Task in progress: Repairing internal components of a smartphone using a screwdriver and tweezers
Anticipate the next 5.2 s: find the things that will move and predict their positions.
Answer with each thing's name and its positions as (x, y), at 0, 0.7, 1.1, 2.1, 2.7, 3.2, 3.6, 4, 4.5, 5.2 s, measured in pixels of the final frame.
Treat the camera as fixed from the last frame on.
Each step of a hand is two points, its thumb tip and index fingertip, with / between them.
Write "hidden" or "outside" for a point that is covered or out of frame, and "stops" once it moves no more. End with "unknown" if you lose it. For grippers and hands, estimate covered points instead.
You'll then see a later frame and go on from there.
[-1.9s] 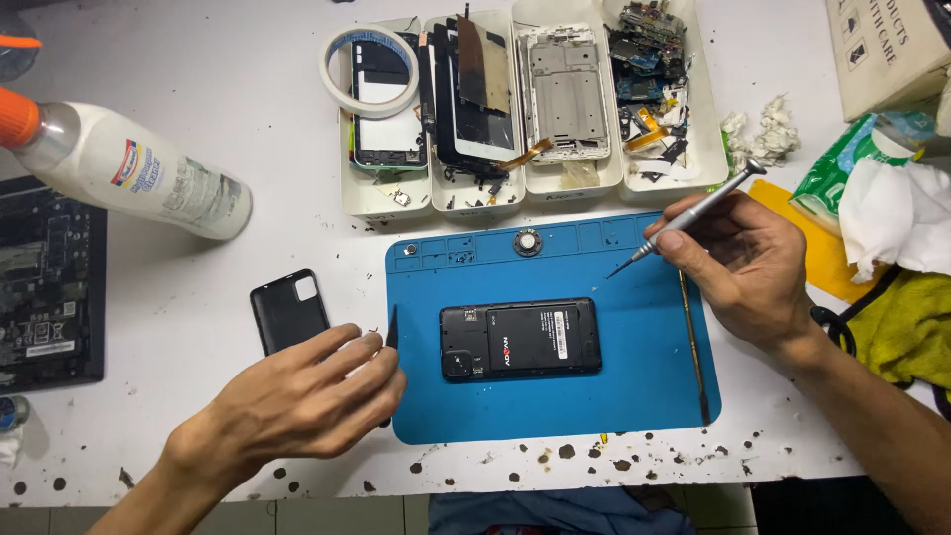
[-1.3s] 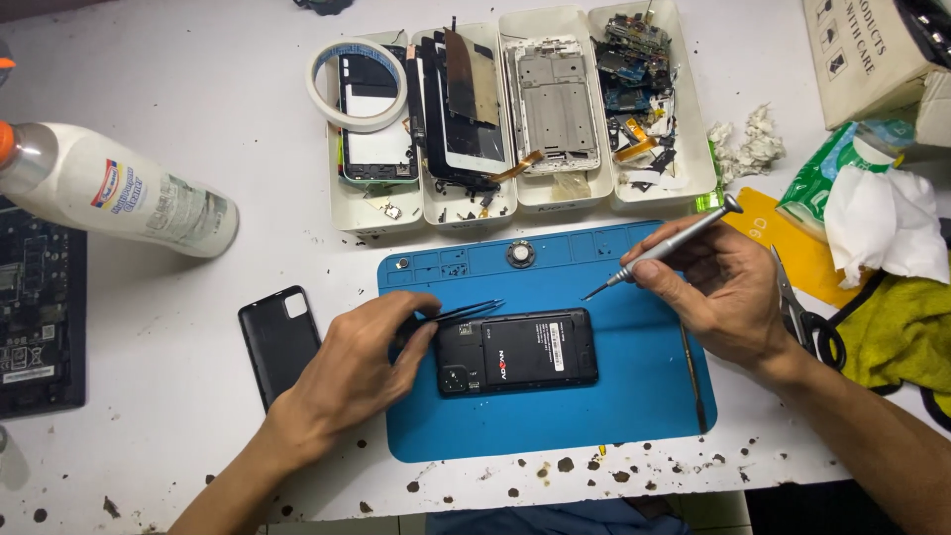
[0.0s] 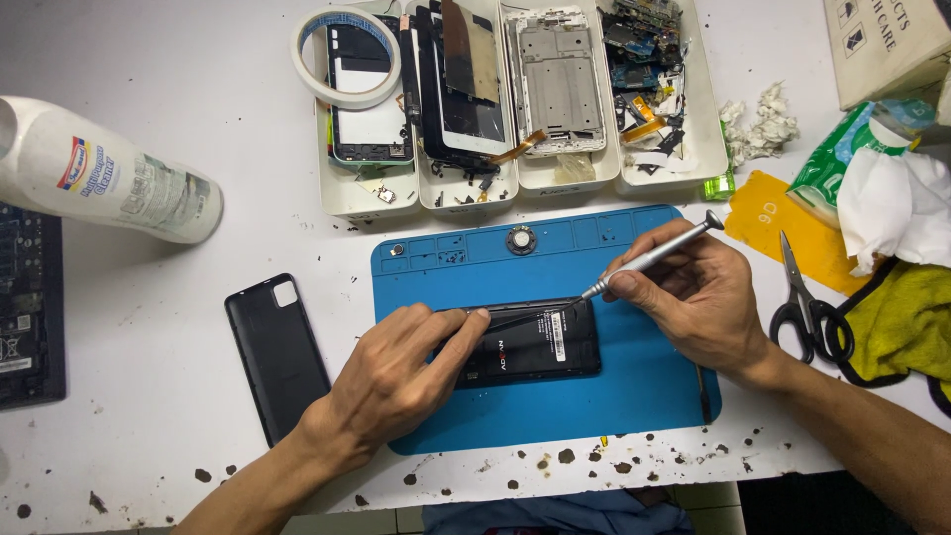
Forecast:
silver precision screwdriver: (649, 259) (651, 257) (680, 233) (688, 238) (685, 241) (684, 239) (679, 237) stops
black tweezers: (505, 318) (505, 317) (449, 292) (487, 281) (486, 281) (393, 258) (394, 260) (392, 262) (389, 264) (375, 305)
left hand: (465, 325)/(482, 311) (465, 325)/(479, 313) (446, 300)/(450, 280) (473, 293)/(476, 273) (473, 289)/(476, 272) (381, 268)/(385, 251) (383, 272)/(386, 250) (381, 271)/(384, 252) (378, 274)/(382, 247) (371, 315)/(379, 296)
right hand: (614, 283)/(628, 263) (619, 280)/(632, 259) (654, 247)/(665, 234) (661, 255)/(672, 236) (658, 257)/(671, 238) (657, 253)/(671, 237) stops

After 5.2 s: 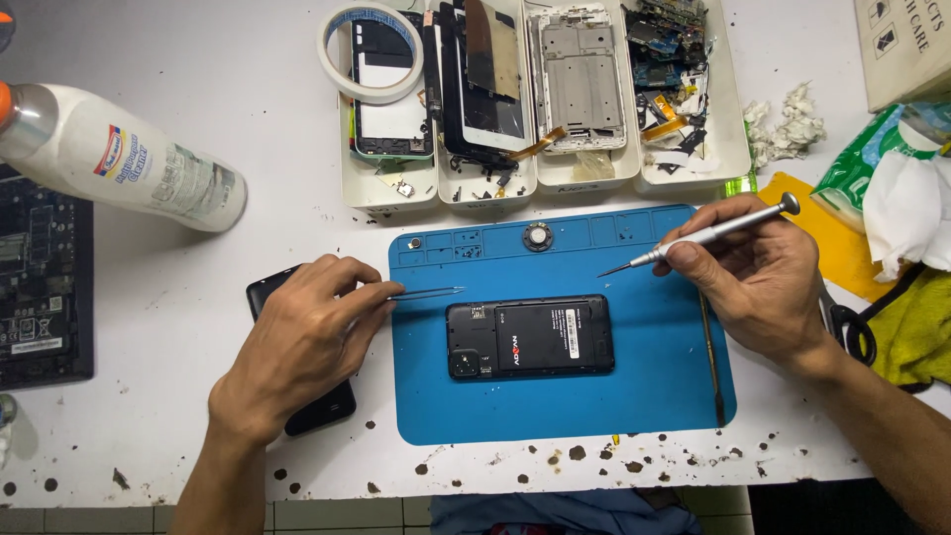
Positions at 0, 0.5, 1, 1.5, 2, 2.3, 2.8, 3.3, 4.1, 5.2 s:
silver precision screwdriver: (695, 238) (695, 238) (695, 239) (695, 237) (641, 261) (639, 269) (637, 261) (614, 257) (609, 260) (604, 258)
black tweezers: (394, 296) (404, 313) (387, 364) (368, 357) (409, 356) (413, 358) (415, 385) stops
left hand: (389, 306)/(398, 288) (398, 346)/(416, 322) (367, 387)/(395, 356) (380, 368)/(366, 377) (421, 353)/(396, 384) (433, 357)/(389, 370) (510, 297)/(524, 253) (522, 289)/(531, 250) (517, 287)/(528, 252) (513, 285)/(529, 249)
right hand: (669, 252)/(685, 236) (667, 251)/(682, 235) (667, 254)/(684, 236) (674, 249)/(679, 237) (678, 277)/(636, 247) (636, 286)/(617, 237) (620, 259)/(610, 242) (602, 253)/(592, 243) (600, 259)/(595, 248) (602, 262)/(588, 250)

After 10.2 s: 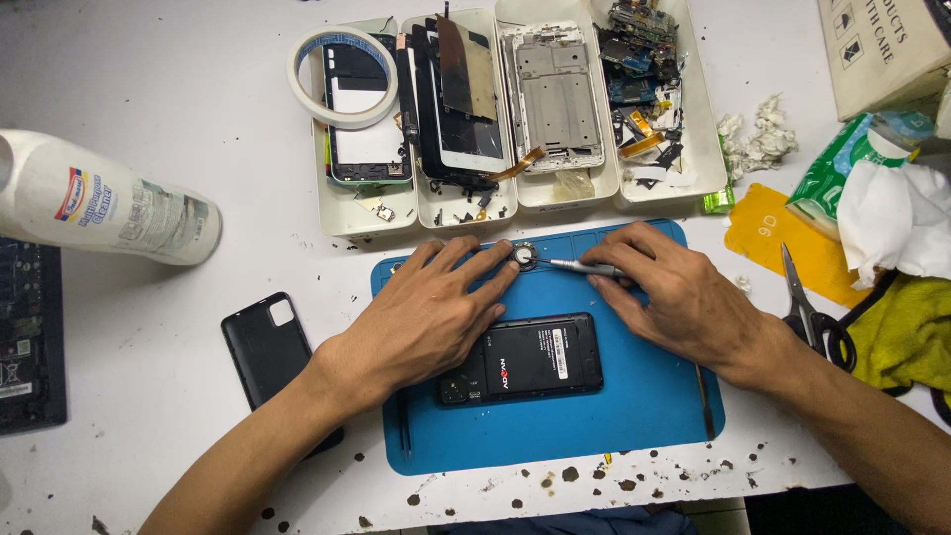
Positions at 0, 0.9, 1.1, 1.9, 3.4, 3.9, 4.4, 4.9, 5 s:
silver precision screwdriver: (594, 269) (593, 270) (592, 270) (635, 278) (628, 274) (621, 279) (614, 292) (604, 301) (604, 299)
left hand: (501, 303)/(515, 271) (501, 303)/(515, 271) (501, 304)/(515, 272) (501, 315)/(517, 258) (485, 409)/(476, 323) (485, 408)/(489, 333) stops
right hand: (595, 273)/(580, 254) (585, 270)/(574, 253) (584, 270)/(572, 256) (625, 301)/(611, 240) (611, 289)/(598, 276) (603, 298)/(592, 288) (589, 313)/(600, 291) (578, 323)/(584, 308) (578, 322)/(584, 304)

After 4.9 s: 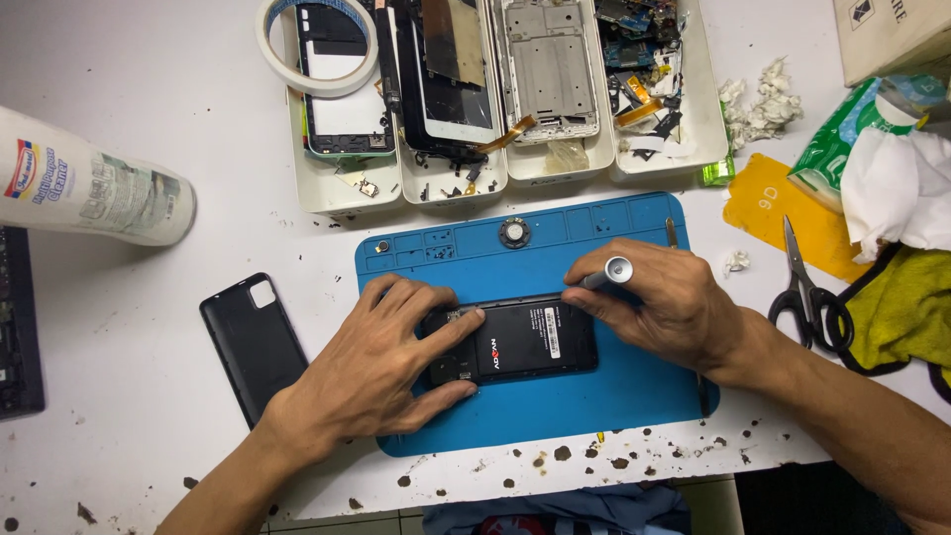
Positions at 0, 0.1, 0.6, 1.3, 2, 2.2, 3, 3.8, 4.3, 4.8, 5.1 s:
left hand: (475, 390)/(479, 314) (476, 391)/(480, 312) (476, 390)/(480, 314) (474, 391)/(480, 312) (476, 389)/(480, 312) (476, 389)/(480, 312) (476, 389)/(480, 312) (475, 389)/(481, 313) (477, 390)/(481, 315) (473, 352)/(498, 294) (511, 325)/(612, 281)
right hand: (570, 301)/(576, 285) (569, 300)/(577, 281) (568, 303)/(570, 286) (589, 289)/(595, 272) (563, 314)/(579, 294) (569, 306)/(580, 280) (585, 282)/(591, 260) (569, 306)/(577, 288) (575, 301)/(576, 284) stops

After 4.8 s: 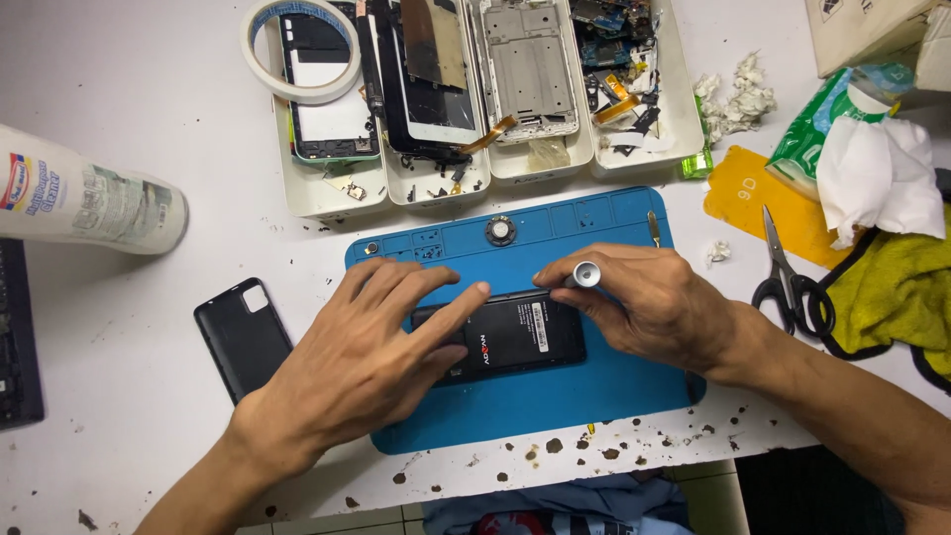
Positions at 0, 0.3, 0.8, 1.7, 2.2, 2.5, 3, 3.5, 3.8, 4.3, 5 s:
left hand: (461, 348)/(482, 289) (495, 319)/(587, 271) (479, 293)/(591, 270) (473, 300)/(587, 268) (477, 298)/(585, 269) (471, 300)/(588, 271) (473, 298)/(586, 268) (478, 299)/(587, 270) (475, 299)/(588, 273) stops
right hand: (557, 298)/(553, 282) (563, 297)/(556, 283) (559, 288)/(577, 279) (558, 294)/(561, 282) (550, 300)/(572, 263) (556, 282)/(570, 281) (554, 286)/(567, 282) (559, 305)/(585, 252) (549, 301)/(577, 269) (554, 286)/(570, 283) (556, 290)/(565, 281)

